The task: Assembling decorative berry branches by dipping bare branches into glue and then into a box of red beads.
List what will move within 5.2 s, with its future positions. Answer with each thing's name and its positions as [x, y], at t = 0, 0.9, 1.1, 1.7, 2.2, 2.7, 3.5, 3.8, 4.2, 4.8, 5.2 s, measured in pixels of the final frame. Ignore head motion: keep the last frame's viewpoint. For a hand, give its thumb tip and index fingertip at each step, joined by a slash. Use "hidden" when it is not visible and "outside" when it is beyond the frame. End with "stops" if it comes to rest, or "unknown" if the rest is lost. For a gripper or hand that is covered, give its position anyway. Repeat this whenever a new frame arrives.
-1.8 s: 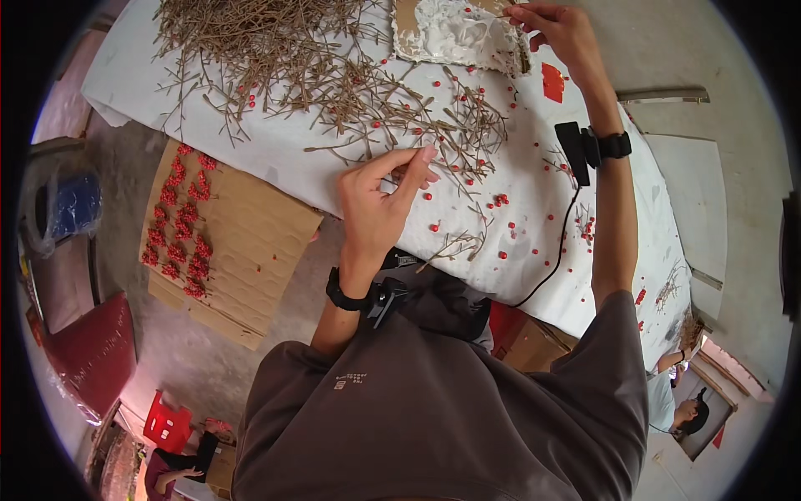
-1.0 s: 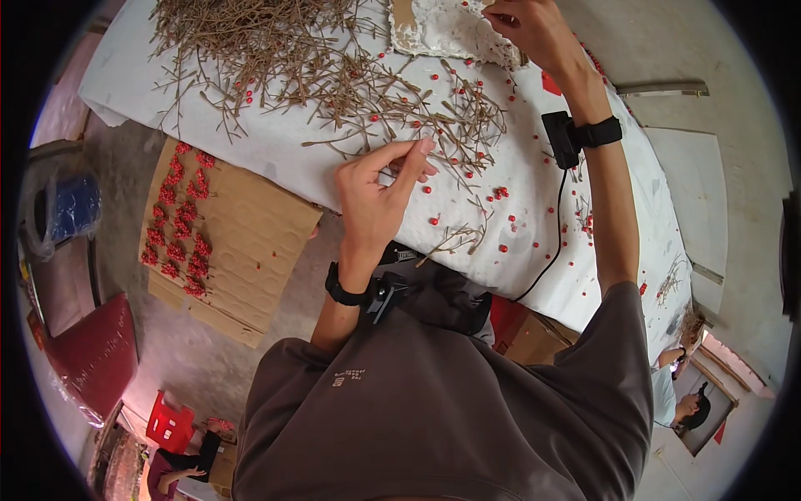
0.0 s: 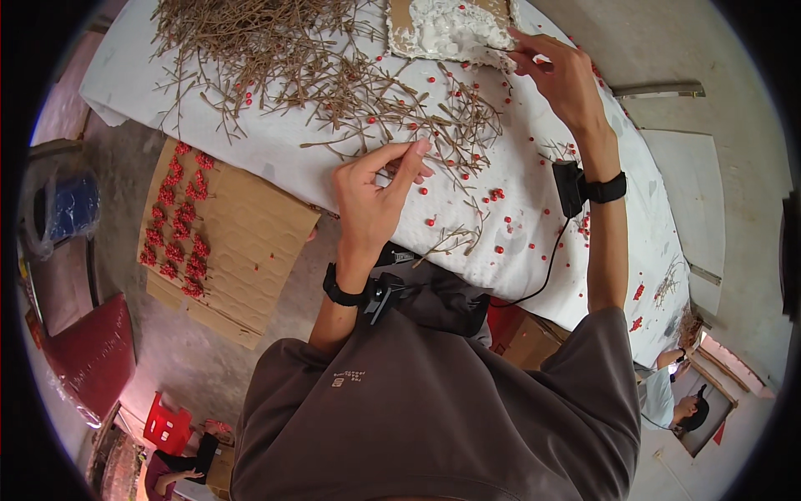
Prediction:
forked branch with white glue coating: [488, 28] [502, 28] [517, 26] [518, 20] outside [534, 38] [513, 13] outside [518, 26] [511, 16] [539, 35]
right hand: [518, 55]/[509, 37] [548, 53]/[544, 40] [561, 43]/[553, 31] [555, 8]/[546, 0] [587, 23]/[579, 16] [579, 46]/[568, 39] [548, 5]/[543, 2] [573, 16]/[564, 8] [569, 49]/[562, 39] [552, 41]/[546, 31] [572, 60]/[566, 51]

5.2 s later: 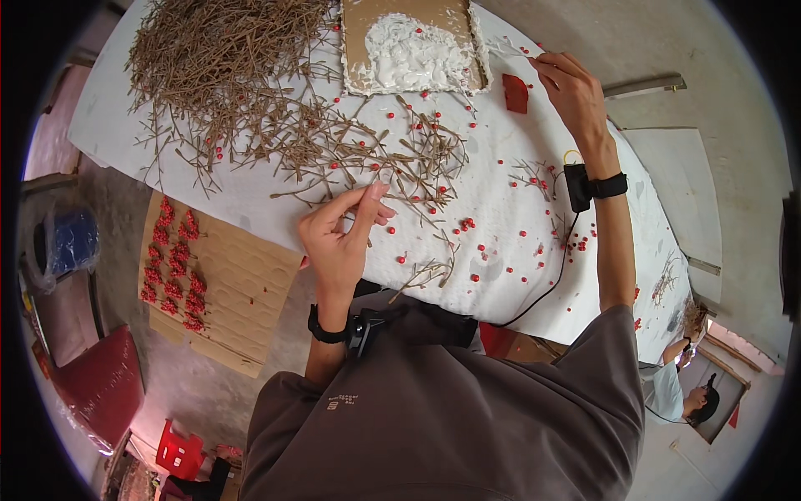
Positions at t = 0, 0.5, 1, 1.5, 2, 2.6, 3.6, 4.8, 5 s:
forked branch with white glue coating: [504, 49] [519, 53] [494, 41] [495, 28] [524, 27] [432, 81] [416, 4] [392, 2] [395, 5]
thin glue-coated applicator stick: [463, 101] [463, 101] [463, 101] [463, 101] [463, 101] [463, 101] [455, 100] [490, 110] [447, 98]
left hand: [376, 190]/[382, 185] [376, 189]/[382, 184] [375, 191]/[382, 189] [378, 191]/[384, 187] [389, 190]/[399, 179] [428, 117]/[441, 118] [407, 29]/[411, 40] [385, 28]/[390, 34] [389, 27]/[398, 38]
right hand: [541, 71]/[535, 61] [570, 65]/[558, 48] [537, 36]/[518, 22] [524, 8]/[519, 8] [561, 79]/[567, 68] [437, 164]/[436, 133] [475, 126]/[489, 124] [525, 126]/[528, 110] [477, 120]/[486, 109]

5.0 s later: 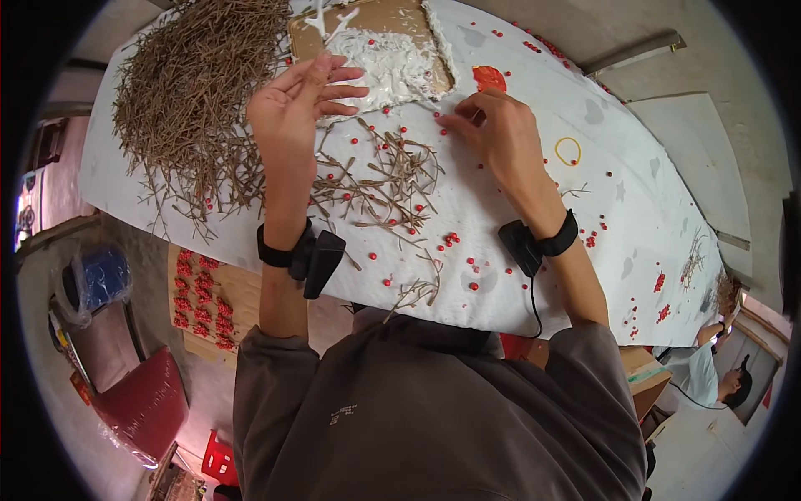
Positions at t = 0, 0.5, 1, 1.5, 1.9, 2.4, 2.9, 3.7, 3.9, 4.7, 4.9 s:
forked branch with white glue coating: [327, 28] [327, 26] [334, 34] [332, 30] [357, 28] [361, 30] [348, 25] [357, 33] [369, 32] stops
thin glue-coated applicator stick: [419, 104] [440, 101] [445, 110] [444, 87] [454, 16] [391, 45] [429, 25] [390, 43] [403, 20] [400, 30] [429, 5]
left hand: [323, 55]/[343, 58] [324, 56]/[342, 61] [330, 60]/[349, 67] [329, 54]/[348, 62] [347, 62]/[366, 69] [350, 64]/[368, 67] [336, 55]/[355, 60] [337, 60]/[370, 71] [347, 65]/[371, 74] stops
right hand: [454, 122]/[463, 108] [473, 120]/[477, 116] [485, 125]/[481, 117] [480, 102]/[477, 96] [485, 56]/[486, 48] [420, 69]/[422, 67] [472, 38]/[462, 46] [429, 60]/[422, 45] [449, 44]/[445, 29] [445, 50]/[437, 43] [466, 35]/[461, 27]

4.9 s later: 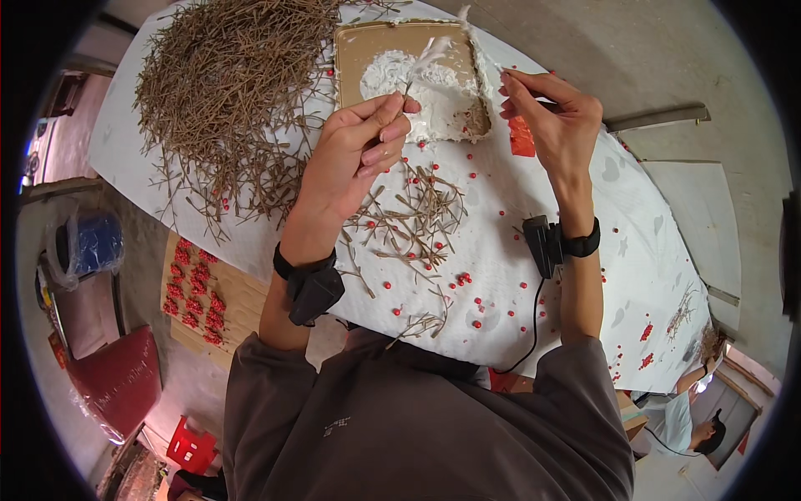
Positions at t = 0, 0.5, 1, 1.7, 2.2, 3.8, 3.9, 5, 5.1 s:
forked branch with white glue coating: [425, 60] [419, 57] [434, 69] [428, 56] [426, 55] [418, 61] [418, 62] [456, 86] [458, 89]
thin glue-coated applicator stick: [481, 45] [446, 61] [451, 83] [436, 80] [427, 72] [448, 76] [448, 77] [477, 69] [488, 72]
left hand: [393, 97]/[417, 111] [401, 94]/[418, 97] [410, 100]/[422, 99] [396, 97]/[410, 89] [390, 99]/[403, 86] [391, 94]/[419, 101] [392, 94]/[420, 102] [411, 109]/[435, 135] [412, 110]/[436, 136]
right hand: [512, 85]/[508, 75] [494, 104]/[486, 87] [496, 102]/[489, 90] [489, 111]/[476, 104] [487, 103]/[473, 98] [505, 93]/[499, 77] [505, 95]/[499, 78] [527, 79]/[519, 64] [535, 76]/[528, 61]

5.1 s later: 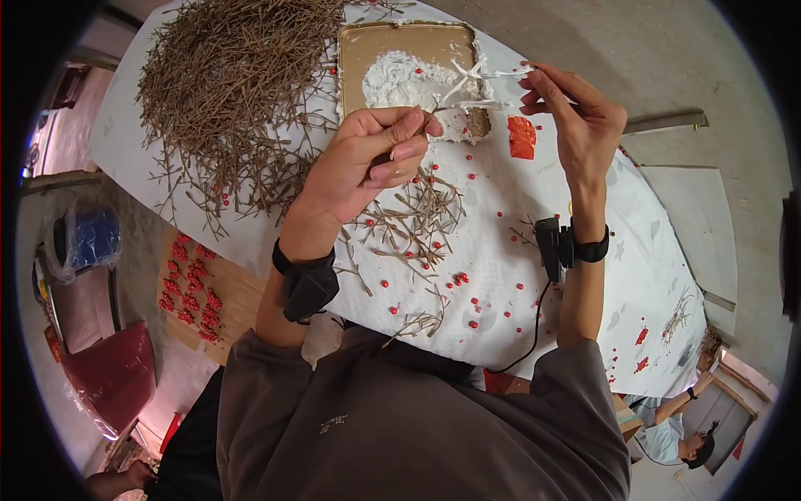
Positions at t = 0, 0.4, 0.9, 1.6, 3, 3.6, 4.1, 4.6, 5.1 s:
forked branch with white glue coating: [459, 90] [457, 89] [455, 87] [451, 78] [477, 126] [448, 77] [447, 77] [427, 85] [413, 78]
thin glue-coated applicator stick: [488, 74] [529, 35] [487, 69] [509, 63] [505, 42] [504, 80] [491, 67] [486, 56] [488, 56]
right hand: [535, 79]/[528, 64] [569, 71]/[562, 55] [533, 79]/[526, 67] [544, 76]/[533, 64] [522, 83]/[505, 76] [555, 98]/[544, 86] [541, 85]/[534, 72] [535, 81]/[526, 70] [546, 100]/[537, 87]

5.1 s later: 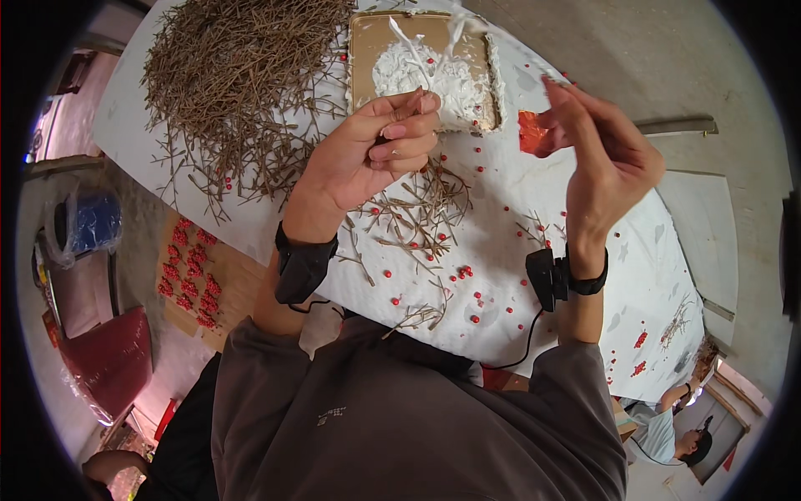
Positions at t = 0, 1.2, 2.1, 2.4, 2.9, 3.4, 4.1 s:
forked branch with white glue coating: [428, 65] [403, 50] [426, 56] [421, 54] [415, 38] [427, 44] [447, 55]
thin glue-coated applicator stick: [506, 48] [453, 72] [503, 59] [611, 33] [456, 56] [443, 75] [455, 62]
left hand: [419, 101]/[425, 113] [412, 117]/[399, 102] [413, 89]/[417, 109] [413, 91]/[421, 106] [396, 70]/[422, 72] [415, 81]/[429, 77] [422, 85]/[445, 92]
right hand: [563, 95]/[554, 82] [507, 108]/[497, 103] [548, 89]/[539, 92] [620, 83]/[608, 76] [518, 91]/[513, 82] [484, 99]/[483, 95] [503, 89]/[501, 79]

